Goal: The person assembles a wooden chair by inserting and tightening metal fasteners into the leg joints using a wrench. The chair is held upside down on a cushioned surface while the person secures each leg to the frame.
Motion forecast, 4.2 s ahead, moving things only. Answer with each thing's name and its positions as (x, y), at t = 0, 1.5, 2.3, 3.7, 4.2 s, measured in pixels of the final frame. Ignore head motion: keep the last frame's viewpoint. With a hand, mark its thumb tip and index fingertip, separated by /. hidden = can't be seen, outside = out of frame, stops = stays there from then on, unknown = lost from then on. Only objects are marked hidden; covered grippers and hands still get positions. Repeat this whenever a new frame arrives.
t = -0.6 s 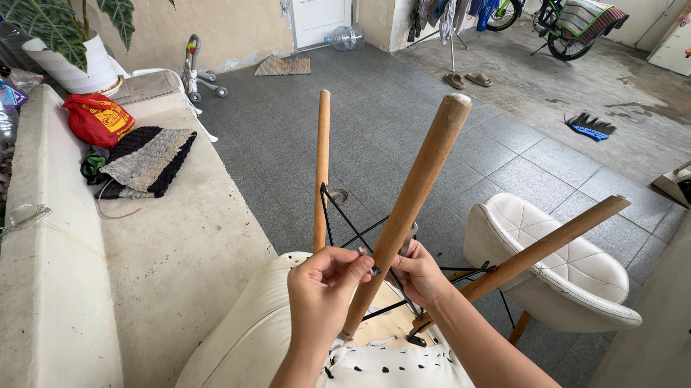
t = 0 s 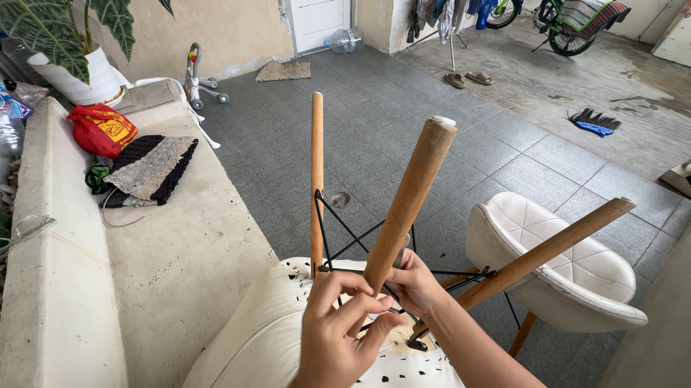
silver L-shaped hex key: hidden (353, 281) hidden (367, 288) (356, 283)
left hand: (401, 315)/(384, 303) (349, 282)/(349, 269) (378, 318)/(388, 302) (344, 304)/(357, 271) (348, 283)/(346, 280)

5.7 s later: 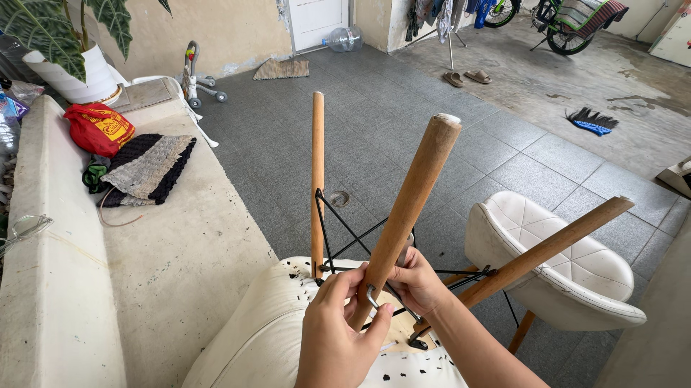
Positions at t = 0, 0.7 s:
left hand: (386, 307)/(367, 270) (347, 283)/(359, 268)

